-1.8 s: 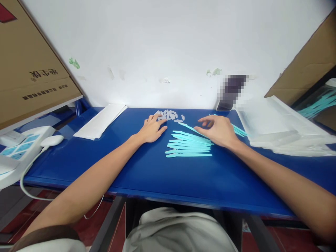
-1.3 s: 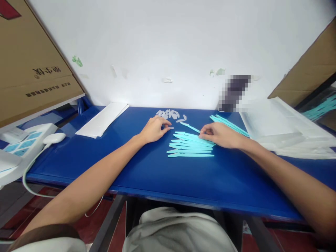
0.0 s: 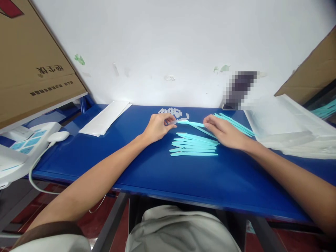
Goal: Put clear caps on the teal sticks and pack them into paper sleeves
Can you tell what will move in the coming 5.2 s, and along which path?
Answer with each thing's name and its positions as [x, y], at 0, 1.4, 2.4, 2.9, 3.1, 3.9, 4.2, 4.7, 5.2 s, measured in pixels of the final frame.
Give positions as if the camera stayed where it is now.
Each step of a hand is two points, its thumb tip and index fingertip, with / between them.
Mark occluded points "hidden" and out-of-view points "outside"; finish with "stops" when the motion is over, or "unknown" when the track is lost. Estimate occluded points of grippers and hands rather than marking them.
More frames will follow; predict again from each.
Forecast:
clear cap: hidden [178, 114] [172, 117] [177, 119] [180, 121] [184, 124] hidden hidden hidden
left hand: [178, 126]/[175, 123] [179, 116]/[179, 117] [173, 119]/[175, 111] [176, 117]/[171, 117] [178, 119]/[173, 119] [173, 116]/[171, 118] [163, 116]/[161, 121] [167, 121]/[168, 117] [170, 127]/[172, 127]
right hand: [205, 124]/[206, 128] [202, 130]/[202, 131] [201, 127]/[202, 130] [203, 126]/[200, 127] [203, 126]/[200, 126] [203, 126]/[202, 129] [202, 127]/[199, 127] [200, 137]/[204, 141] [203, 131]/[207, 134]

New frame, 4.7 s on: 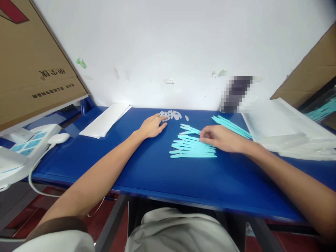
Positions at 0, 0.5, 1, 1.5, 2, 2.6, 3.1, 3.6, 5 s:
clear cap: hidden [172, 128] [176, 125] [181, 123] [185, 127] [180, 130] [180, 130] [180, 131] hidden
left hand: [167, 123]/[168, 119] [170, 129]/[172, 129] [175, 126]/[176, 127] [179, 125]/[181, 124] [183, 128]/[186, 128] [179, 129]/[179, 129] [180, 132]/[179, 135] [180, 134]/[180, 135] [173, 117]/[174, 120]
right hand: [199, 139]/[203, 143] [202, 133]/[206, 136] [203, 127]/[203, 130] [203, 127]/[203, 130] [201, 128]/[201, 131] [212, 131]/[209, 130] [212, 134]/[211, 135] [210, 133]/[217, 137] [179, 117]/[182, 119]

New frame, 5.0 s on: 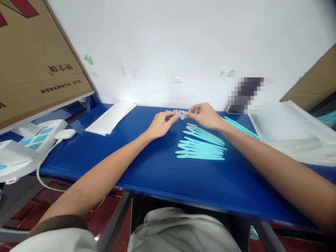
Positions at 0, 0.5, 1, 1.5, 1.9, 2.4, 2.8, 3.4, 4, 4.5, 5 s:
teal stick: hidden [204, 143] [202, 137] [207, 123] [202, 124] [201, 127] [203, 131] hidden hidden hidden hidden
teal stick: hidden hidden hidden [199, 144] [199, 144] [199, 144] [199, 144] [200, 144] [201, 134] [201, 130] [203, 132]
clear cap: [178, 115] [182, 119] [183, 121] [186, 123] [184, 121] [188, 124] hidden hidden hidden hidden hidden
clear cap: hidden hidden hidden hidden hidden hidden hidden [170, 122] [183, 129] [184, 127] hidden
left hand: [179, 116]/[180, 119] [181, 122]/[184, 122] [184, 122]/[181, 122] [185, 123]/[184, 123] [183, 119]/[181, 125] [188, 123]/[186, 129] [173, 118]/[173, 118] [168, 125]/[171, 125] [181, 129]/[181, 130] [182, 127]/[183, 129] [182, 126]/[184, 125]
right hand: [185, 116]/[189, 118] [204, 141]/[206, 142] [208, 140]/[210, 142] [211, 126]/[211, 127] [211, 127]/[210, 129] [208, 128]/[206, 130] [210, 131]/[209, 134] [205, 146]/[207, 149] [211, 137]/[213, 139] [212, 136]/[213, 139] [207, 139]/[208, 141]

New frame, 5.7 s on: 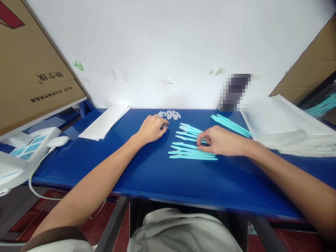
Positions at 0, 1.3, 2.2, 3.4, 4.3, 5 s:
teal stick: [193, 146] [193, 127] hidden hidden hidden hidden
teal stick: hidden [193, 150] [192, 150] [192, 141] [192, 134] [194, 123]
clear cap: [167, 125] [176, 125] hidden hidden hidden hidden
clear cap: hidden hidden hidden [156, 116] [166, 127] [176, 125]
left hand: [166, 127]/[168, 125] [174, 128]/[176, 126] [157, 119]/[157, 116] [157, 115]/[156, 122] [165, 128]/[166, 127] [174, 127]/[175, 128]
right hand: [200, 150]/[201, 150] [201, 130]/[198, 132] [199, 151]/[199, 152] [201, 145]/[204, 147] [198, 133]/[198, 134] [202, 124]/[197, 123]

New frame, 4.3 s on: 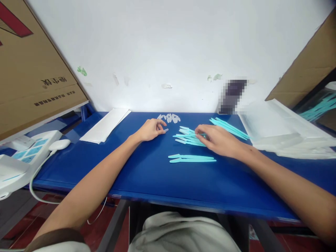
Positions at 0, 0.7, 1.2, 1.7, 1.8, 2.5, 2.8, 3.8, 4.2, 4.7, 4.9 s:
teal stick: [192, 137] [193, 127] [195, 136] hidden hidden hidden hidden hidden hidden hidden hidden
teal stick: [191, 157] [191, 157] [191, 157] [190, 158] [191, 157] [191, 129] [191, 128] [192, 128] [191, 128] [197, 149] [197, 149]
teal stick: [193, 160] [193, 160] [193, 160] [191, 159] [192, 158] [194, 127] [195, 126] [201, 119] stops
clear cap: [166, 130] [176, 128] hidden hidden hidden hidden hidden hidden hidden hidden hidden
clear cap: hidden hidden hidden hidden [166, 126] [169, 129] [171, 127] [177, 130] [177, 130] hidden hidden
left hand: [166, 131]/[166, 130] [174, 130]/[176, 131] [164, 120]/[161, 130] [167, 127]/[170, 125] [165, 128]/[168, 128] [169, 130]/[169, 129] [173, 131]/[172, 127] [178, 134]/[177, 130] [179, 134]/[178, 131] [176, 130]/[177, 127] [163, 124]/[165, 118]
right hand: [198, 136]/[197, 137] [201, 128]/[196, 126] [197, 137]/[197, 136] [197, 159]/[199, 158] [199, 159]/[201, 159] [201, 130]/[197, 131] [200, 129]/[197, 129] [205, 123]/[202, 123] stops

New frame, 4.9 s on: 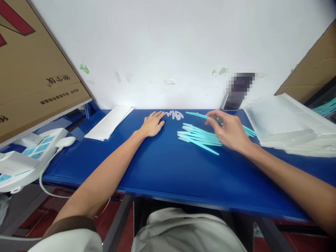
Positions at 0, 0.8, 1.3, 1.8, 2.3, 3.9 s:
teal stick: [203, 116] [198, 126] [198, 127] [195, 129] hidden hidden
bunch of teal sticks: [200, 136] [200, 136] [200, 136] [200, 136] [196, 135] [200, 127]
clear cap: hidden [167, 123] [178, 124] [184, 127] hidden hidden
left hand: [165, 121]/[167, 115] [166, 123]/[167, 119] [176, 125]/[176, 127] [184, 127]/[185, 127] [172, 123]/[174, 123] unknown
right hand: [208, 119]/[205, 119] [204, 126]/[200, 127] [203, 128]/[198, 127] [200, 130]/[196, 129] [194, 143]/[196, 122] [183, 134]/[194, 140]

